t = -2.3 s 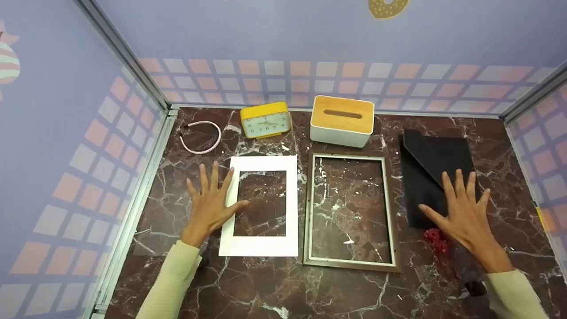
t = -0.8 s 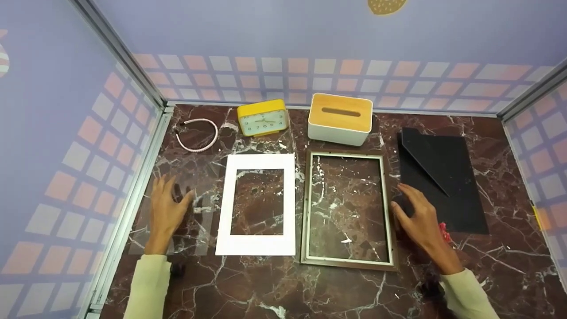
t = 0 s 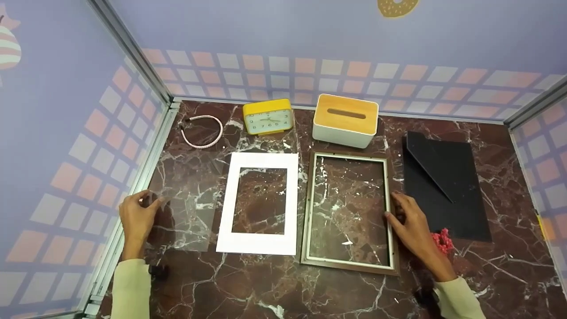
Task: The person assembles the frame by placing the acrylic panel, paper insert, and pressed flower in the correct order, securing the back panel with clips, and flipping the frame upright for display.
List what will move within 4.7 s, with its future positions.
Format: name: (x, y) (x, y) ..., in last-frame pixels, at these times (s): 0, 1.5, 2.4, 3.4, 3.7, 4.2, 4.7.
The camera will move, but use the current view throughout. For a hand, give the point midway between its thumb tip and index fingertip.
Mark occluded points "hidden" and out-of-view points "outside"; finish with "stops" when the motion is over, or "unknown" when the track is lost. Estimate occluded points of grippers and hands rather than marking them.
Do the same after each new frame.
clear acrylic panel: (178, 199) (178, 195) (180, 197) (169, 183) (175, 182) (188, 180) (213, 178)
left hand: (155, 191) (151, 198) (145, 197) (132, 189) (140, 188) (155, 182) (175, 180)

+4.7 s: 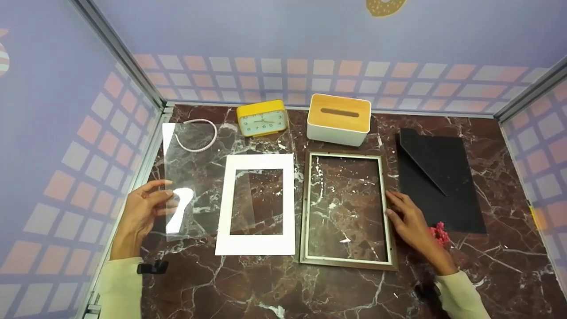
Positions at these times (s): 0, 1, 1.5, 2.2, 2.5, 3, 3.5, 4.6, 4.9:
clear acrylic panel: (209, 181) (242, 184) (258, 184) (261, 180) (261, 177) (279, 182) (303, 186) (342, 194) (345, 195)
left hand: (171, 184) (203, 188) (219, 188) (223, 186) (222, 181) (239, 185) (262, 187) (299, 194) (305, 195)

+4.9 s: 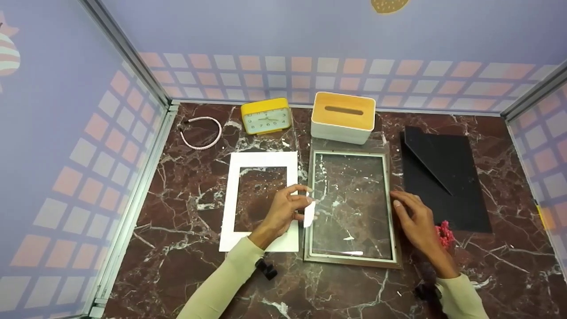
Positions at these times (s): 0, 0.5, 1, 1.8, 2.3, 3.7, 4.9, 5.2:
clear acrylic panel: (349, 193) (355, 197) (354, 200) (353, 202) stops
left hand: (309, 193) (317, 194) (316, 197) (315, 192) (314, 192) (311, 191) (293, 184) (281, 183)

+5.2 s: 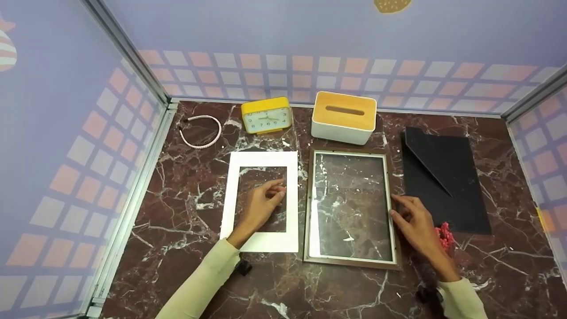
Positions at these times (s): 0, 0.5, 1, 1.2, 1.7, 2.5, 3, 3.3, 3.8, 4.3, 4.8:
white paper mat insert: (261, 199) (261, 199) (261, 199) (261, 199) (261, 199) (262, 200) (257, 198) (261, 199) (259, 196) (259, 185) (273, 182)
left hand: (281, 183) (247, 182) (227, 184) (227, 186) (229, 187) (228, 194) (224, 187) (223, 188) (223, 183) (219, 177) (232, 174)

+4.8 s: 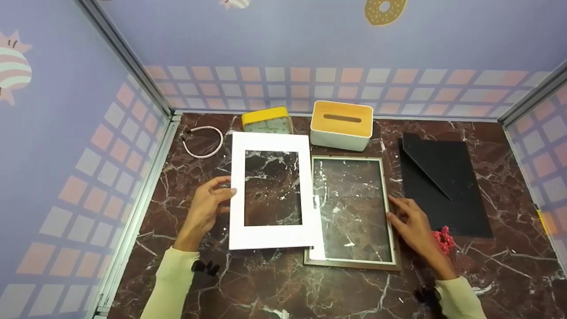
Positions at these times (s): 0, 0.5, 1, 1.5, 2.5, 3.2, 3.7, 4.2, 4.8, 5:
white paper mat insert: (273, 189) (290, 190) (302, 191) (316, 192) (345, 196) (350, 196) (350, 200) (351, 206) stops
left hand: (233, 182) (251, 182) (264, 182) (277, 182) (305, 183) (310, 185) (309, 188) (310, 192) stops

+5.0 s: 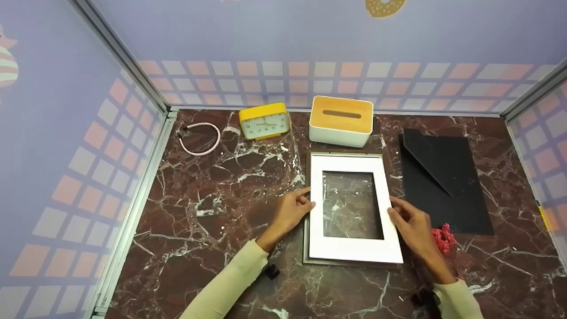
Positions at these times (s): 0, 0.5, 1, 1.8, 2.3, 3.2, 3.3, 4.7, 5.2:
red pressed flower sprig: (444, 239) (444, 239) (444, 239) (444, 239) (444, 239) (444, 239) (444, 239) (445, 226) (428, 220)
left hand: (310, 192) (310, 191) (309, 190) (300, 181) (301, 176) stops
right hand: (386, 199) (385, 197) (385, 197) (411, 205) (448, 220) (452, 248) (450, 250) (454, 238) (440, 222)

